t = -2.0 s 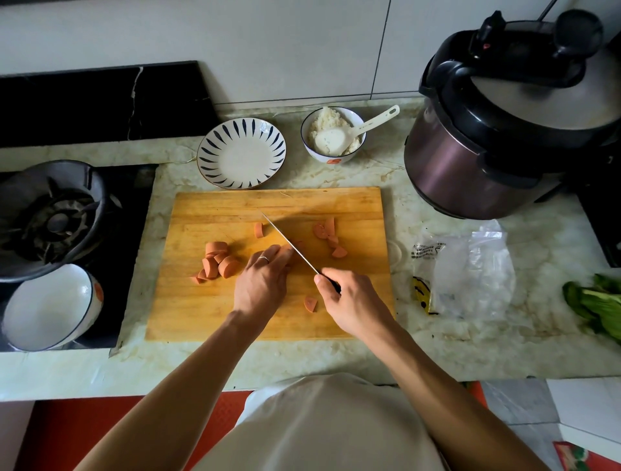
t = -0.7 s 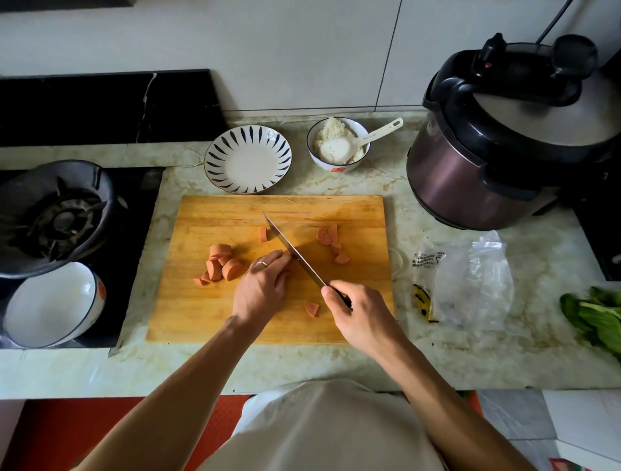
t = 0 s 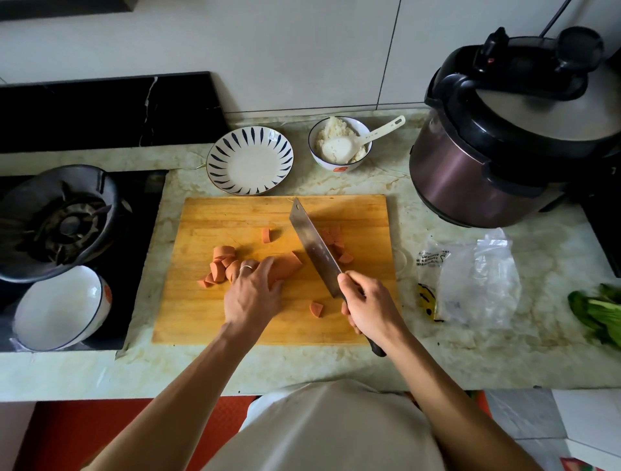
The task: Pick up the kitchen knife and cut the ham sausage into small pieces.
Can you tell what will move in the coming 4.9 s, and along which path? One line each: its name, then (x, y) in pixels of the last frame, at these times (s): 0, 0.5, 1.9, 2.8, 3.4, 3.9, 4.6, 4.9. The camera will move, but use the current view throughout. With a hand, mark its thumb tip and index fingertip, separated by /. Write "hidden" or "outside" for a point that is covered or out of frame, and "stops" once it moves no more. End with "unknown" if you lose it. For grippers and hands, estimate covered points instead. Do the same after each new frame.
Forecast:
steel cleaver with black handle: (318, 253) (314, 254) (308, 255) (320, 257) (305, 265) (303, 262) stops
pink ham sausage and its pieces: (284, 266) (296, 259) (293, 264) stops
left hand: (280, 281)/(274, 257) (295, 270)/(294, 250) (287, 280)/(292, 255) (285, 276)/(295, 256) (284, 282)/(292, 257) (285, 283)/(294, 260) (290, 281)/(290, 260) (292, 279)/(291, 259)
right hand: (340, 275)/(341, 297) (343, 284)/(349, 301) (337, 287)/(342, 304) (341, 282)/(345, 304) (333, 293)/(346, 315) (327, 290)/(340, 311) stops

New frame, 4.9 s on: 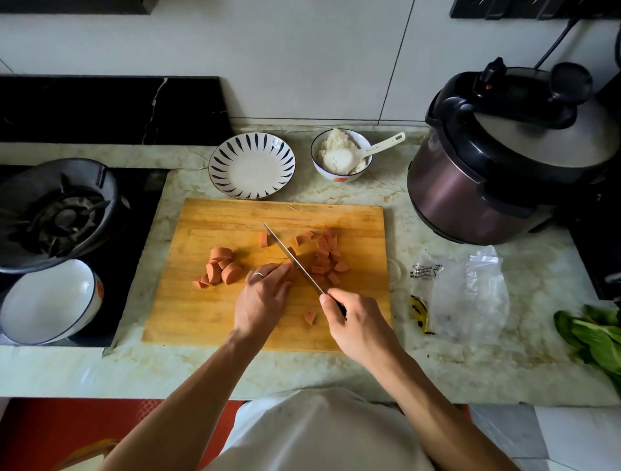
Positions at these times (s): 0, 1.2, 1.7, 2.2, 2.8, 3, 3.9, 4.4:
steel cleaver with black handle: (299, 265) (298, 266) (309, 266) (303, 260) (295, 267) (298, 266) (312, 256) (313, 258)
pink ham sausage and its pieces: (288, 271) (289, 270) (287, 273) (289, 269) (287, 271) (287, 271) (288, 272) (303, 259)
left hand: (287, 284)/(288, 264) (286, 284)/(286, 266) (284, 285)/(290, 272) (285, 281)/(286, 270) (284, 281)/(286, 269) (285, 280)/(286, 268) (277, 285)/(287, 262) (278, 273)/(279, 268)
right hand: (324, 295)/(333, 316) (324, 297)/(332, 317) (331, 287)/(331, 306) (328, 291)/(334, 311) (318, 296)/(331, 317) (321, 294)/(332, 316) (337, 290)/(336, 298) (339, 294)/(339, 284)

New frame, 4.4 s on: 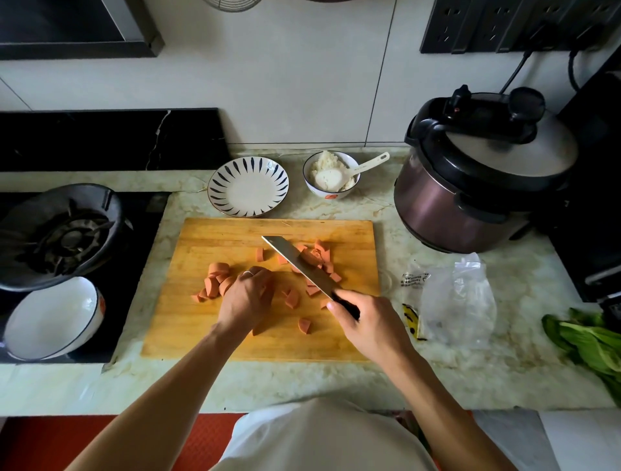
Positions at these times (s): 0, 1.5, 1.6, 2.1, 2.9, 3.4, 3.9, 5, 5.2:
steel cleaver with black handle: (305, 267) (320, 255) (321, 250) (290, 250) (279, 242) (241, 236) (237, 236) (268, 261) (264, 258)
thick round ham sausage chunks: (216, 282) (216, 282) (220, 281) (237, 277) (241, 263) (235, 257) (238, 260) (239, 280) (222, 285)
left hand: (273, 285)/(274, 280) (245, 285)/(257, 268) (235, 285)/(241, 269) (247, 283)/(240, 270) (243, 260)/(241, 255) (238, 254)/(237, 253) (236, 255)/(238, 254) (241, 288)/(240, 281) (230, 287)/(226, 282)
right hand: (330, 300)/(330, 291) (335, 286)/(342, 275) (338, 284)/(340, 277) (314, 284)/(312, 279) (299, 273)/(297, 271) (258, 255)/(259, 256) (255, 256)/(254, 266) (291, 281)/(288, 290) (286, 281)/(284, 288)

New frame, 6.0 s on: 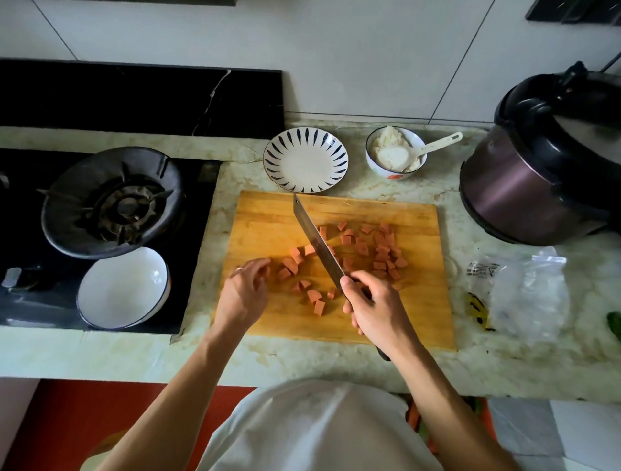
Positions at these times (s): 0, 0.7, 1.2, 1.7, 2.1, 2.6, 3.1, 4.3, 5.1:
steel cleaver with black handle: (321, 248) (319, 241) (287, 203) (269, 205) (267, 205) (288, 198) (316, 213) (387, 225) (421, 245)
thick round ham sausage chunks: (272, 270) (272, 259) (270, 229) (265, 232) (265, 231) (260, 235) hidden hidden hidden
left hand: (260, 281)/(267, 261) (282, 264)/(276, 261) (273, 231)/(269, 227) (273, 230)/(271, 229) (272, 231)/(271, 227) (263, 243)/(264, 233) (294, 259)/(293, 246) (327, 237)/(327, 230) (363, 284)/(366, 275)
right hand: (344, 278)/(338, 282) (340, 270)/(335, 273) (304, 226)/(300, 231) (286, 229)/(286, 239) (286, 230)/(285, 239) (305, 223)/(302, 226) (335, 245)/(331, 247) (401, 263)/(393, 264) (434, 284)/(423, 285)

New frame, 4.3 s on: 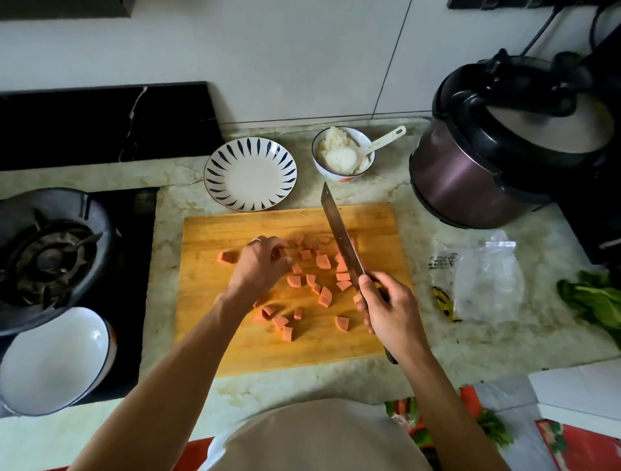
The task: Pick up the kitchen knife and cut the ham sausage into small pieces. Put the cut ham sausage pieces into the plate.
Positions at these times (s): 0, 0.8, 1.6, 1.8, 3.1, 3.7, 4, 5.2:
steel cleaver with black handle: (343, 238) (380, 254) (387, 256) (373, 257) (315, 243) (361, 258) (370, 270) (377, 281)
pink ham sausage and its pieces: (311, 277) (319, 276) (326, 275) (329, 275) (304, 291) (302, 295) (302, 292) (302, 288)
left hand: (286, 256)/(284, 248) (329, 300)/(332, 289) (313, 292)/(318, 285) (328, 292)/(328, 274) (272, 288)/(247, 277) (362, 332)/(338, 285) (342, 305)/(329, 276) (287, 296)/(258, 281)
right hand: (362, 277)/(355, 277) (397, 293)/(387, 295) (405, 289)/(403, 283) (392, 290)/(387, 286) (343, 264)/(340, 265) (388, 289)/(383, 287) (397, 300)/(391, 301) (400, 306)/(400, 321)

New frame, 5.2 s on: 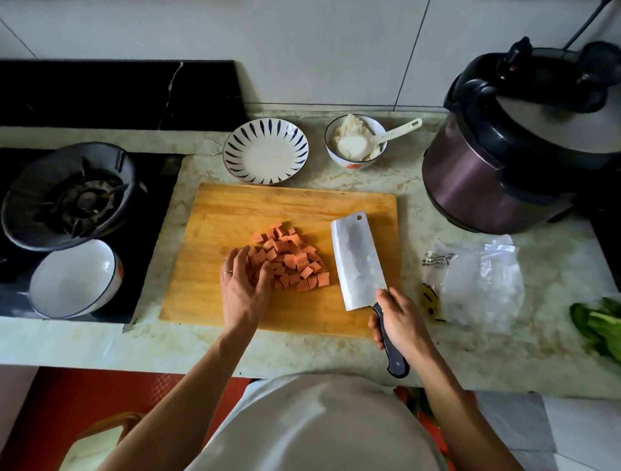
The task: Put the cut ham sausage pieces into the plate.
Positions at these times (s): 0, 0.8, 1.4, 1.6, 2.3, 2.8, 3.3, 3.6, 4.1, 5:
steel cleaver with black handle: (358, 263) (311, 260) (323, 253) (325, 251) (299, 177) (290, 142) (289, 146) (289, 143) (290, 142) (322, 206)
pink ham sausage and its pieces: (285, 258) (266, 267) (267, 261) stops
handful of diced ham sausage: hidden (285, 250) (302, 237) (304, 234) (278, 160) (276, 129) (268, 140) (262, 143) (260, 146) (257, 153)
left hand: (268, 262)/(248, 246) (301, 262)/(283, 237) (326, 248)/(313, 226) (323, 244)/(315, 225) (294, 175)/(289, 163) (285, 138)/(284, 135) (266, 148)/(280, 120) (262, 149)/(269, 134) (269, 149)/(275, 120) (255, 217)/(253, 207)
right hand: (377, 291)/(374, 306) (329, 284)/(326, 294) (341, 283)/(336, 292) (341, 283)/(335, 293) (314, 204)/(312, 217) (303, 158)/(299, 172) (303, 155)/(302, 164) (305, 152)/(305, 163) (310, 153)/(310, 164) (341, 230)/(339, 243)

